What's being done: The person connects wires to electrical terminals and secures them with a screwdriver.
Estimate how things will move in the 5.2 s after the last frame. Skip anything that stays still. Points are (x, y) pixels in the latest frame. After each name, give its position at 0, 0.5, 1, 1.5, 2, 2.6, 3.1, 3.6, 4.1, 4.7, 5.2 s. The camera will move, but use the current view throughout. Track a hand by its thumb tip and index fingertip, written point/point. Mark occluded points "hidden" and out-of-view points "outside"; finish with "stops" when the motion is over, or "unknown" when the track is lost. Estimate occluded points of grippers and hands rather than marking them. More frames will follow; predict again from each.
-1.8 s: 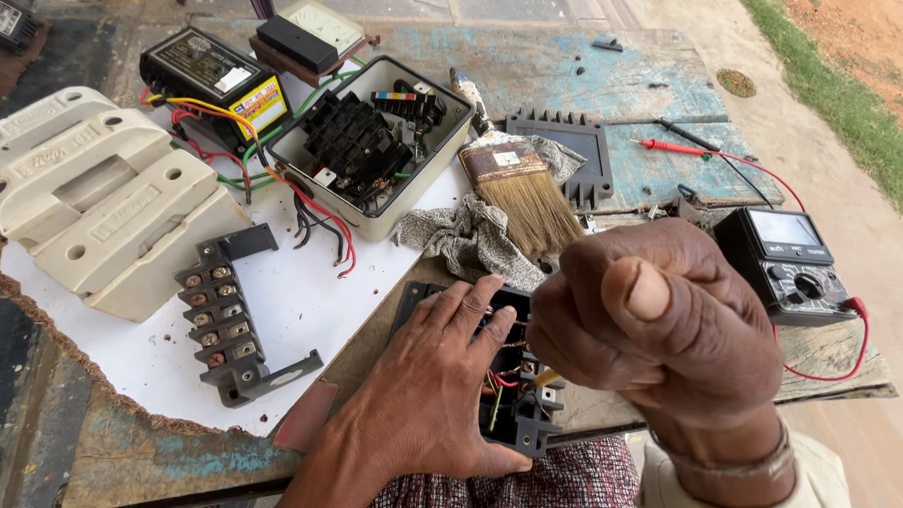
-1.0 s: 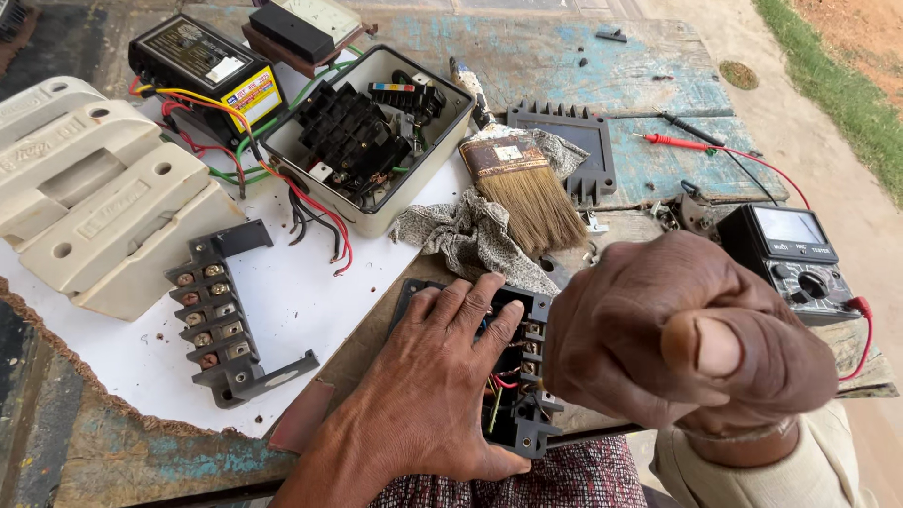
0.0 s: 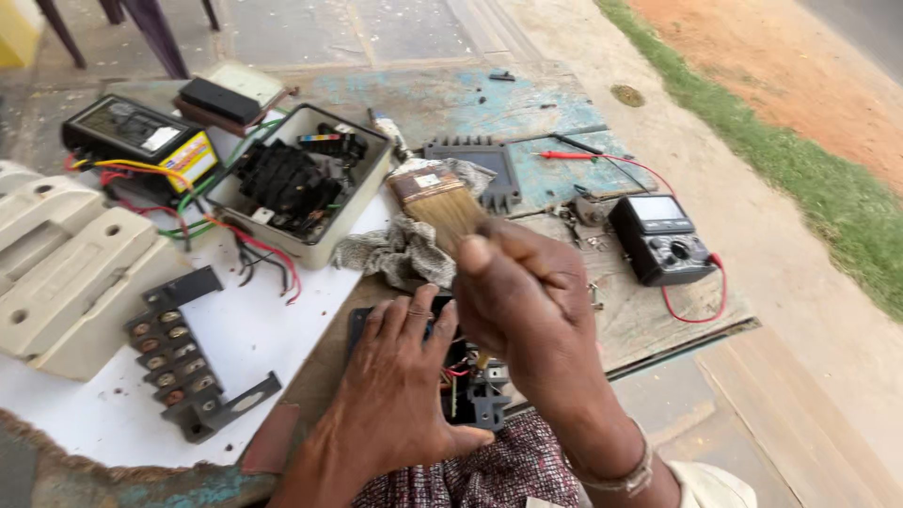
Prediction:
green-handled screwdriver with yellow shaft: (572, 308) (633, 285) (520, 286) (517, 274) stops
small brass screw: hidden hidden hidden (608, 297) hidden hidden hidden hidden hidden (593, 329) (591, 326)
left hand: (488, 442)/(446, 299) (495, 429)/(439, 291) (498, 431)/(433, 303) (605, 400)/(586, 342) (614, 356)/(605, 325) (607, 317)/(610, 307) (604, 311)/(606, 301) (605, 311)/(609, 300) (594, 320)/(595, 306) (606, 324)/(602, 308) (598, 327)/(596, 309)
right hand: (477, 238)/(508, 299) (683, 191)/(678, 176) (527, 245)/(525, 212) (625, 306)/(620, 287) (619, 315)/(619, 304) (620, 331)/(619, 307) (619, 322)/(604, 316) (615, 320)/(601, 316) (605, 318)/(603, 304) (611, 320)/(597, 323) (609, 328)/(595, 320)

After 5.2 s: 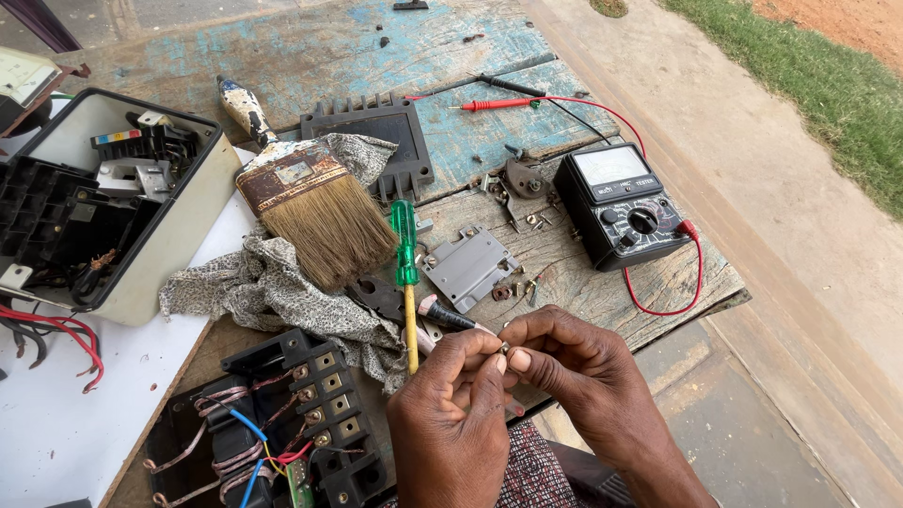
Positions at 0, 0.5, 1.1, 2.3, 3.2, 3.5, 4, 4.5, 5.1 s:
pink-handled pliers: (433, 320) (433, 320) (433, 320) (433, 320) (433, 320) (421, 317) (426, 299) (426, 299) (414, 317)
small gray rectangular plate: (470, 268) (470, 268) (470, 268) (470, 268) (470, 268) (470, 268) (472, 239) (468, 248) (468, 248)
small brass screw: (504, 347) (510, 347) (531, 354) hidden hidden hidden hidden hidden (447, 321)
left hand: (499, 360)/(499, 333) (501, 356)/(504, 346) (506, 496)/(497, 484) (286, 447)/(280, 447) (325, 449)/(324, 427) (359, 461)/(350, 428) (356, 470)/(346, 435) (336, 481)/(325, 441) (333, 455)/(330, 418)
right hand: (517, 355)/(506, 340) (525, 360)/(512, 344) (551, 361)/(529, 347) (534, 337)/(537, 318) (498, 325)/(491, 306) (433, 344)/(430, 320) (427, 328)/(445, 304) (434, 324)/(450, 312) (398, 454)/(402, 429)

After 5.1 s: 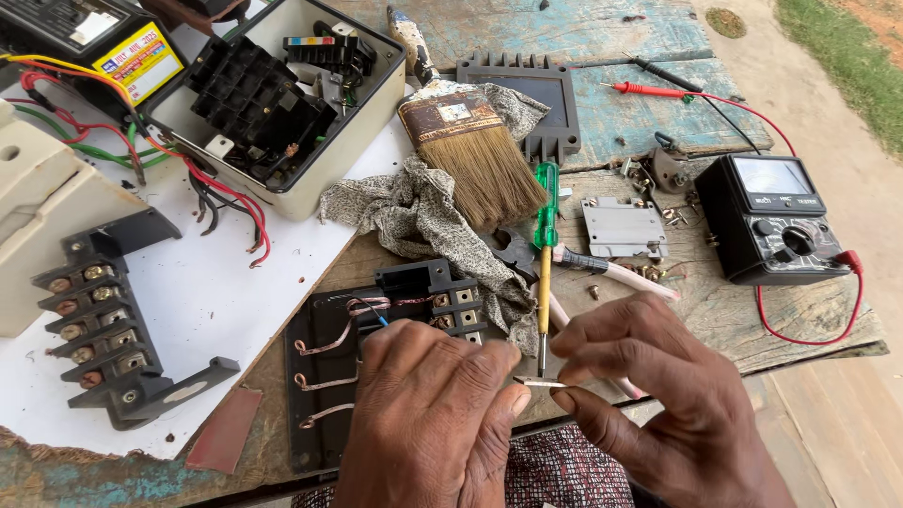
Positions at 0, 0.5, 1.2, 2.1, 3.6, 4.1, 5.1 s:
flat metal terminal strip: (543, 382) (522, 389) (523, 379) (495, 385) (491, 390) (488, 391) (483, 393)
left hand: (514, 386)/(503, 352) (504, 396)/(500, 383) (456, 405)/(454, 359) (444, 384)/(442, 375) (448, 412)/(446, 383) (444, 420)/(448, 382) (455, 432)/(442, 409)
right hand: (558, 403)/(568, 381) (547, 406)/(550, 365) (545, 374)/(545, 391) (510, 370)/(520, 410) (524, 407)/(521, 388) (479, 417)/(478, 380) (510, 394)/(498, 360)

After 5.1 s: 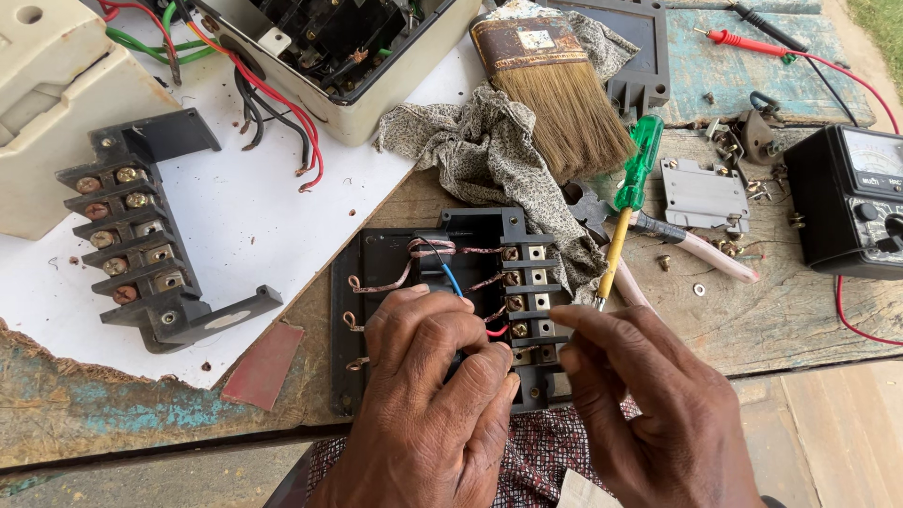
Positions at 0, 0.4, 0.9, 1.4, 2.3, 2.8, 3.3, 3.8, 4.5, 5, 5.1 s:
small brass screw: (665, 262) (665, 262) (665, 262) (665, 262) hidden hidden hidden hidden (650, 419) (622, 412) (619, 411)
left hand: (517, 391)/(507, 364) (512, 380)/(505, 357) (508, 391)/(507, 356) (487, 374)/(492, 354) (483, 375)/(481, 335) (538, 411)/(548, 397) (555, 424)/(557, 414) (582, 436)/(582, 424) (639, 409)/(641, 391) (615, 412)/(612, 393) (612, 412)/(613, 387)
right hand: (573, 358)/(563, 321) (560, 377)/(551, 342) (555, 385)/(560, 347) (760, 311)/(754, 290) (821, 278)/(798, 270) (747, 291)/(732, 286) (736, 255)/(735, 238) (800, 248)/(791, 234) (669, 416)/(655, 408) (639, 421)/(618, 390) (638, 418)/(617, 391)

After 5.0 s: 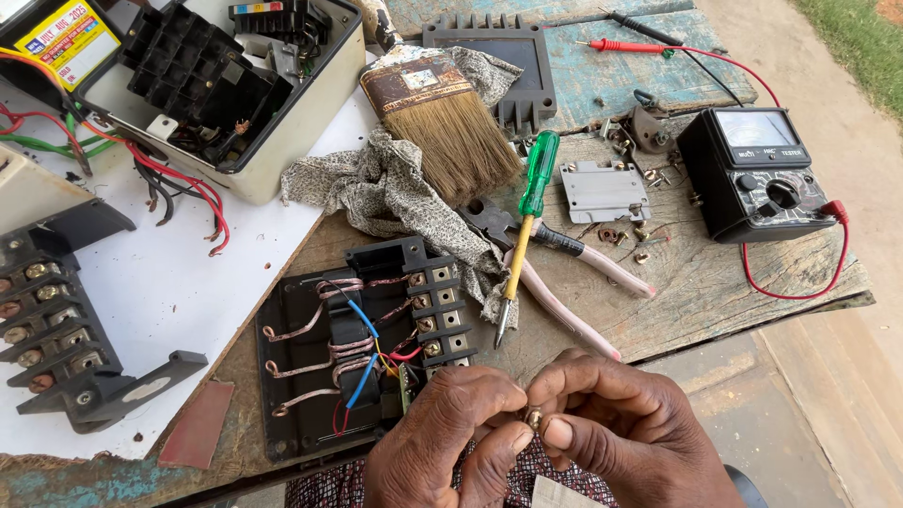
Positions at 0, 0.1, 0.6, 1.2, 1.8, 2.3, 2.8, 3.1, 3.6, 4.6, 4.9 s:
small brass screw: (535, 419) (531, 418) (532, 424) (500, 399) (473, 378) (451, 388) hidden hidden hidden (589, 359) (577, 350)
left hand: (516, 422)/(513, 404) (515, 422)/(515, 397) (526, 437)/(517, 407) (494, 471)/(479, 444) (416, 426)/(410, 380) (424, 414)/(413, 381) (433, 434)/(422, 412) (457, 455)/(445, 429) (508, 456)/(494, 428) (594, 363)/(578, 336) (588, 355)/(571, 327)
right hand: (555, 424)/(538, 397) (552, 422)/(535, 398) (550, 421)/(528, 408) (521, 465)/(500, 455) (488, 379)/(487, 385) (477, 389)/(467, 389) (480, 424)/(486, 417) (492, 452)/(482, 436) (523, 457)/(505, 449) (608, 240)/(614, 230) (609, 240)/(616, 235)

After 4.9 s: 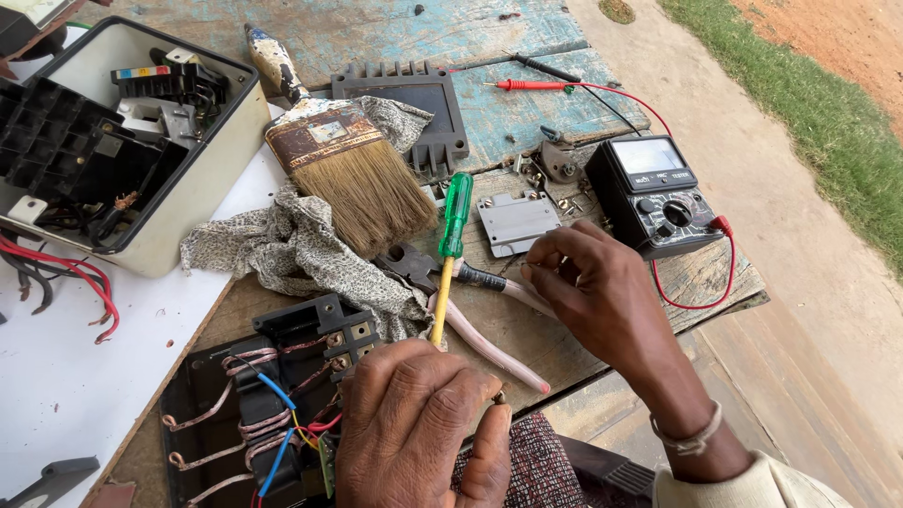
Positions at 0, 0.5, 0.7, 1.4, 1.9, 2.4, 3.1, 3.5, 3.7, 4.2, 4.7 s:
small brass screw: (499, 398) (486, 391) (489, 394) (487, 408) (486, 418) (485, 427) (415, 455) (407, 482) (407, 460) (407, 420) (393, 431)
left hand: (508, 404)/(489, 377) (491, 399)/(476, 378) (490, 404)/(474, 383) (482, 422)/(472, 396) (480, 435)/(465, 404) (468, 437)/(458, 426) (373, 502)/(364, 462) outside/(359, 489) outside (345, 500)/(316, 443) (330, 489)/(318, 437)
right hand: (530, 271)/(537, 265) (522, 365)/(511, 371) (515, 373)/(505, 372) (507, 393)/(498, 373) (511, 426)/(497, 397) (512, 443)/(504, 413) (452, 433)/(433, 422) (445, 471)/(435, 453) (436, 500)/(427, 479) (428, 418)/(427, 409) (405, 431)/(410, 426)

